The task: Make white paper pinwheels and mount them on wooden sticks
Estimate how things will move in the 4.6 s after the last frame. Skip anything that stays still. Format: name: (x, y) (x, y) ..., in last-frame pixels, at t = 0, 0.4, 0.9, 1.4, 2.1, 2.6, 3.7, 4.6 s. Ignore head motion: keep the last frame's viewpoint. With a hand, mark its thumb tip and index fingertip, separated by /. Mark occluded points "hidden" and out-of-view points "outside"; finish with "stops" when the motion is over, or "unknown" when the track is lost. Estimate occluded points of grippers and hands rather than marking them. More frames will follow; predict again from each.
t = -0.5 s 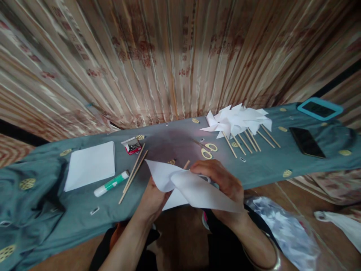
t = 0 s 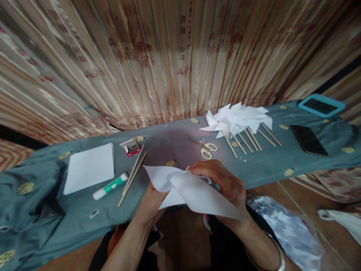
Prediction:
white paper pinwheel: (184, 189) (185, 189) (184, 171) (185, 176) (184, 177) (180, 181) (189, 195) (188, 194)
wooden stick: (187, 169) (188, 169) (166, 207) hidden hidden hidden (185, 176) (189, 176)
left hand: (182, 183)/(180, 173) (181, 184)/(178, 173) (172, 170)/(174, 170) (183, 179)/(185, 176) (184, 181)/(185, 178) (185, 186)/(183, 182) (184, 192)/(183, 182) (185, 193)/(183, 186)
right hand: (196, 181)/(191, 175) (193, 182)/(190, 175) (194, 175)/(195, 171) (187, 177)/(188, 172) (187, 177)/(189, 172) (188, 181)/(190, 177) (194, 190)/(190, 184) (192, 191)/(192, 182)

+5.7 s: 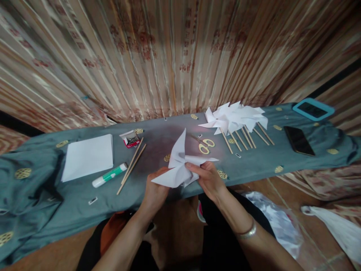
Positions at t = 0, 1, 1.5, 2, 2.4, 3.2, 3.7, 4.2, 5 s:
white paper pinwheel: (184, 164) (178, 167) (176, 167) (172, 169) (172, 171) (169, 167) (167, 168) (166, 170) (175, 156)
left hand: (178, 178)/(178, 176) (172, 179)/(172, 183) (169, 187)/(170, 198) (164, 189)/(165, 200) (165, 192)/(165, 202) (166, 186)/(166, 199) (163, 187)/(163, 198) (160, 190)/(160, 202) (167, 185)/(169, 183)
right hand: (186, 165)/(184, 161) (178, 167)/(179, 163) (176, 167)/(177, 165) (171, 169)/(172, 166) (171, 171)/(170, 168) (169, 168)/(169, 167) (167, 168)/(167, 166) (165, 171)/(164, 168) (174, 158)/(175, 158)

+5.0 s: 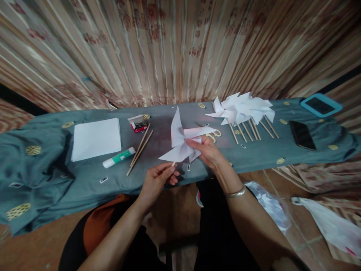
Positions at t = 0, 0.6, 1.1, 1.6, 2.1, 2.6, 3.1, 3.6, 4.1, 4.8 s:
white paper pinwheel: (186, 140) (186, 138) (177, 126) (177, 120) (174, 123) (171, 124) (172, 124) (174, 125) (176, 127) (177, 128)
wooden stick: (173, 165) (173, 163) (163, 166) (168, 160) (171, 159) (173, 164) (171, 157) (171, 160) (172, 163) (173, 158)
left hand: (177, 167)/(177, 167) (177, 166)/(177, 164) (170, 158)/(171, 155) (173, 154)/(171, 148) (174, 155)/(171, 150) (173, 154)/(172, 149) (172, 154)/(171, 148) (173, 155)/(172, 153) (174, 156)/(173, 151) (175, 156)/(175, 151)
right hand: (186, 141)/(185, 143) (191, 137)/(187, 139) (192, 137)/(188, 137) (191, 137)/(192, 140) (186, 143)/(188, 146) (178, 151)/(176, 154) (183, 151)/(181, 155) (178, 161)/(174, 166) (196, 141)/(200, 133) (182, 155)/(182, 148)

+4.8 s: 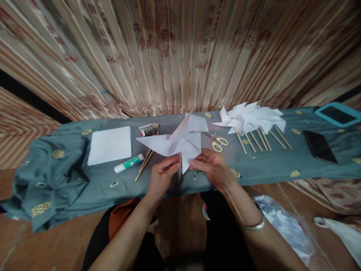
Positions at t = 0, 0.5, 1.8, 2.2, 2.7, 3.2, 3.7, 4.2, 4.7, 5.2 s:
white paper pinwheel: (185, 137) (186, 137) (185, 137) (187, 138) (179, 133) (189, 140) (188, 139) (192, 140) (183, 133) (192, 140)
wooden stick: (180, 166) hidden (182, 168) (182, 176) (178, 170) (182, 176) (183, 168) (183, 181) (179, 173) (182, 177)
left hand: (182, 164)/(182, 159) (181, 166)/(181, 168) (183, 166)/(183, 160) (185, 166)/(186, 162) (180, 163)/(180, 161) (186, 169)/(185, 166) (184, 167)/(184, 162) (187, 167)/(189, 165) (180, 164)/(180, 162) (186, 169)/(184, 165)
right hand: (189, 163)/(189, 157) (174, 176)/(171, 171) (199, 156)/(201, 151) (186, 165)/(188, 152) (189, 166)/(188, 159) (208, 154)/(212, 141) (194, 164)/(195, 155) (184, 168)/(186, 156) (187, 167)/(186, 156) (208, 153)/(214, 138)

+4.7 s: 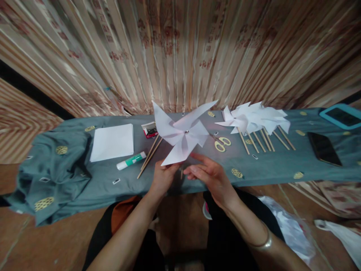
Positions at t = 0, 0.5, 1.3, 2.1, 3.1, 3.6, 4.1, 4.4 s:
white paper pinwheel: (187, 132) (195, 139) (194, 140) (203, 139) (196, 122) (235, 111) (231, 118) (228, 120)
wooden stick: (182, 172) (185, 176) (189, 170) (194, 177) (205, 156) (244, 137) (241, 137) (230, 143)
left hand: (183, 162)/(183, 161) (188, 168)/(187, 163) (191, 167)/(191, 163) (196, 166)/(195, 163) (205, 154)/(201, 150) (209, 157)/(205, 153) (207, 164)/(206, 159) (201, 168)/(202, 163)
right hand: (190, 166)/(189, 155) (211, 152)/(218, 137) (206, 160)/(205, 147) (188, 166)/(191, 152) (204, 162)/(202, 163) (243, 140)/(242, 142) (241, 139)/(243, 143) (235, 139)/(238, 139)

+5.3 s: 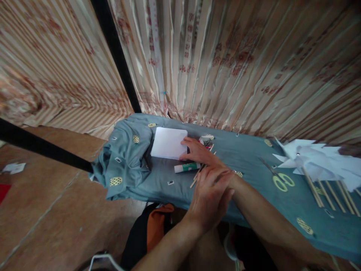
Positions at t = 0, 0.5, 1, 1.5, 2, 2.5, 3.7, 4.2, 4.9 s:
square white paper sheet: (170, 143) (170, 142) (170, 141) (170, 142) (171, 141) (171, 143) (263, 180) (249, 190) (246, 183)
left hand: (236, 191)/(238, 175) (236, 194)/(238, 178) (237, 195)/(240, 180) (246, 194)/(246, 178) (239, 186)/(239, 172) (228, 181)/(229, 170) (240, 192)/(251, 175) (232, 197)/(238, 194) (228, 186)/(229, 170)
right hand: (180, 159)/(180, 144) (182, 153)/(180, 151) (180, 153)/(182, 155) (182, 152)/(181, 153) (181, 152)/(182, 153) (182, 151)/(187, 156) (263, 203)/(251, 200) (263, 210)/(254, 198) (258, 196)/(255, 184)

